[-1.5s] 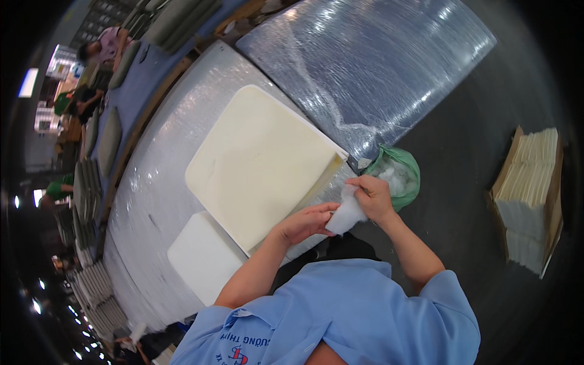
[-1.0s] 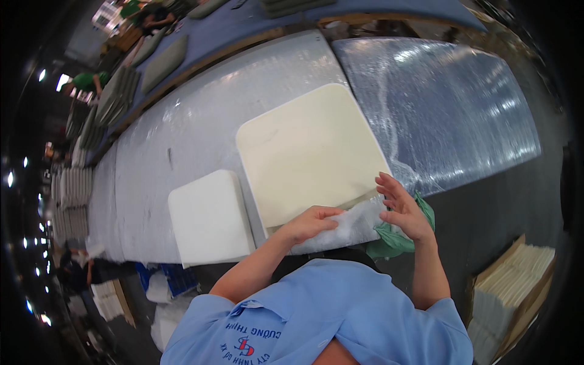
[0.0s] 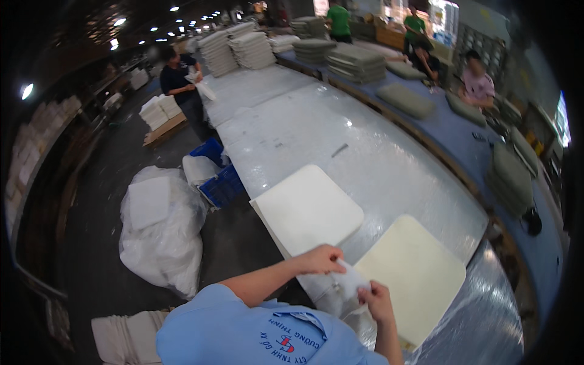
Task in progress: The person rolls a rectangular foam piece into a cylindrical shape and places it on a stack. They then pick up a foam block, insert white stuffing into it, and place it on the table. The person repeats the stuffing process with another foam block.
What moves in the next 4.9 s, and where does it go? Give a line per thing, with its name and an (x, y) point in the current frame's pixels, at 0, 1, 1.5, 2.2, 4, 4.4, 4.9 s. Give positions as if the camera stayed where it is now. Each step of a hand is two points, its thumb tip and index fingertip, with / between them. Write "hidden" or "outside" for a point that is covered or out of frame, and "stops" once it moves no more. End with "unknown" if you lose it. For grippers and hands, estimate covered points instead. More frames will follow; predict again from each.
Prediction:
white stuffing wad: (349, 279) (307, 208) (309, 199) (309, 194) (305, 191) (306, 188) (310, 176)
left hand: (343, 270)/(337, 269) (315, 208)/(318, 212) (311, 196)/(317, 196) (309, 191)/(311, 192) (306, 188)/(309, 191) (302, 185)/(305, 189) (297, 179)/(298, 177)
right hand: (359, 290)/(360, 293) (346, 235)/(348, 237) (318, 196)/(317, 200) (317, 200)/(318, 205) (311, 205)/(311, 208) (315, 194)/(316, 197) (321, 183)/(325, 187)

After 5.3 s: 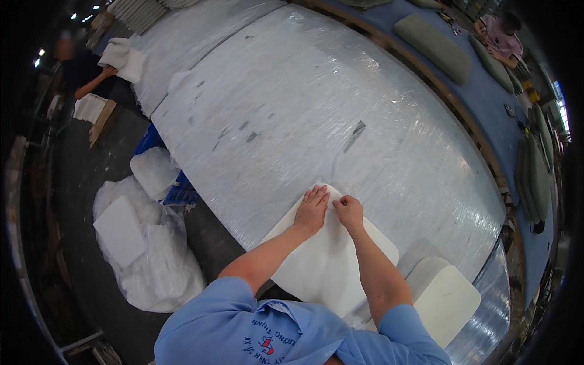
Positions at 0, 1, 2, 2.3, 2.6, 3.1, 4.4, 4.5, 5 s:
white stuffing wad: (323, 193) (320, 194) (314, 194) (316, 193) (322, 191) (345, 183) (345, 183) (345, 183) hidden
left hand: (326, 206)/(329, 191) (323, 200)/(323, 178) (322, 180)/(321, 183) (309, 175)/(308, 179) (283, 166)/(285, 169) (311, 181)/(313, 185) (364, 349)/(368, 337) (361, 351)/(363, 341) (348, 353)/(346, 343)
right hand: (335, 200)/(340, 202) (331, 200)/(334, 200) (315, 188)/(322, 199) (317, 187)/(323, 197) (316, 185)/(324, 194) (332, 212)/(328, 212) (381, 362)/(386, 358) (389, 363)/(395, 360) (376, 358)/(377, 355)

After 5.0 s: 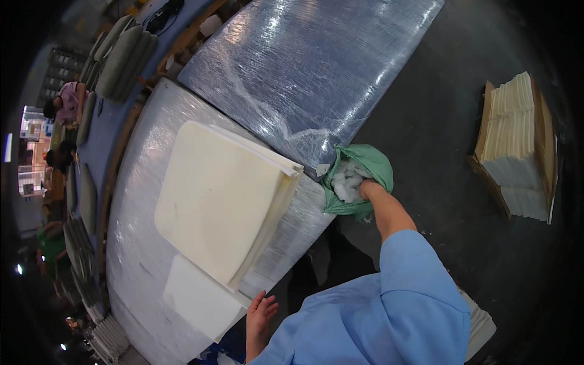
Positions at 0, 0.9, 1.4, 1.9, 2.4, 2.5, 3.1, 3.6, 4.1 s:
white stuffing wad: hidden (345, 175) (337, 210) (320, 209) (309, 227) (309, 227) (307, 233) (308, 221) (307, 207)
left hand: (266, 299)/(266, 292) (276, 274)/(274, 265) (324, 212)/(328, 208) (300, 217)/(307, 212) (300, 216)/(307, 212) (295, 216)/(303, 212) (303, 222)/(305, 217) (296, 225)/(298, 225) (287, 239)/(284, 236)
right hand: (364, 193)/(364, 185) (355, 168)/(347, 175) (357, 191)/(352, 193) (350, 190)/(340, 181) (328, 222)/(322, 212) (330, 219)/(325, 211) (314, 215)/(316, 214) (323, 204)/(319, 201) (333, 187)/(327, 185)

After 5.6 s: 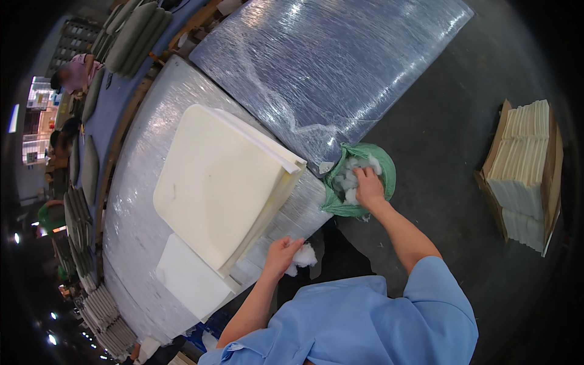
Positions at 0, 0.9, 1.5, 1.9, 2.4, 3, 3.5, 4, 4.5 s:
white stuffing wad: (303, 258) (301, 268) (311, 260) (336, 237) (333, 223) hidden hidden hidden hidden
white stuffing wad: hidden hidden (358, 180) (338, 205) (316, 201) (273, 228) (249, 256) (237, 314) (238, 317)
left hand: (301, 241)/(299, 249) (300, 253)/(296, 262) (312, 248)/(313, 237) (336, 213)/(337, 206) (316, 204)/(315, 199) (270, 231)/(271, 222) (245, 262)/(244, 251) (225, 320)/(225, 305) (220, 324)/(220, 316)
right hand: (358, 184)/(352, 173) (344, 177)/(343, 176) (367, 174)/(364, 175) (345, 197)/(341, 191) (328, 219)/(328, 206) (345, 192)/(339, 180) (346, 184)/(343, 169) (241, 318)/(227, 321) (234, 320)/(232, 318)

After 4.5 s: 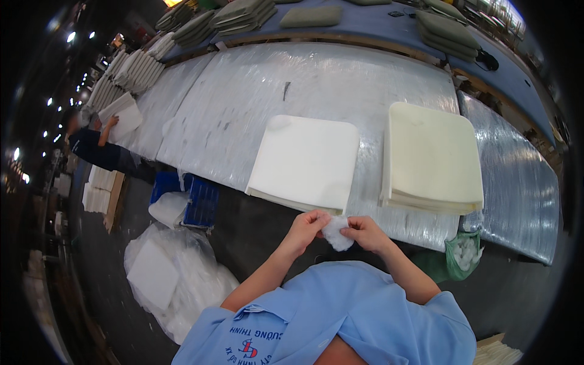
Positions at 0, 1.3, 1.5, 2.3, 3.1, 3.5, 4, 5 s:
white stuffing wad: (337, 233) (345, 168) (354, 141) (350, 138) (348, 136) (345, 132) (343, 140) (349, 136)
left hand: (328, 217)/(330, 212) (269, 151)/(274, 154) (266, 153)/(270, 157) (322, 141)/(323, 147) (340, 137)/(339, 140) (340, 134)/(344, 136) (340, 137)/(338, 141) (344, 135)/(344, 136)
right hand: (341, 230)/(337, 226) (346, 154)/(345, 157) (363, 129)/(366, 124) (365, 142)/(368, 142) (353, 140)/(356, 139) (350, 137)/(353, 138) (350, 135)/(349, 138) (354, 138)/(356, 137)

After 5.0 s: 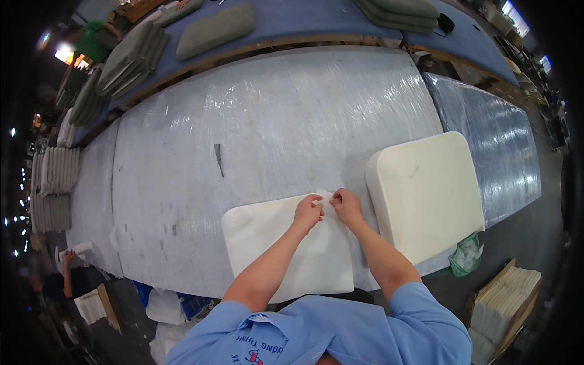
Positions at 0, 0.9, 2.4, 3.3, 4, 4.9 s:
white stuffing wad: (326, 200) (331, 200) (329, 200) (330, 200) (331, 196) (318, 213)
left hand: (320, 204)/(319, 202) (330, 202)/(326, 200) (332, 219)/(327, 214) (334, 194)/(334, 196) (334, 182)/(336, 184) (295, 254)/(298, 247)
right hand: (332, 200)/(334, 197) (339, 195)/(341, 191) (325, 181)/(321, 181) (337, 195)/(333, 200) (339, 193)/(339, 198) (305, 256)/(300, 239)

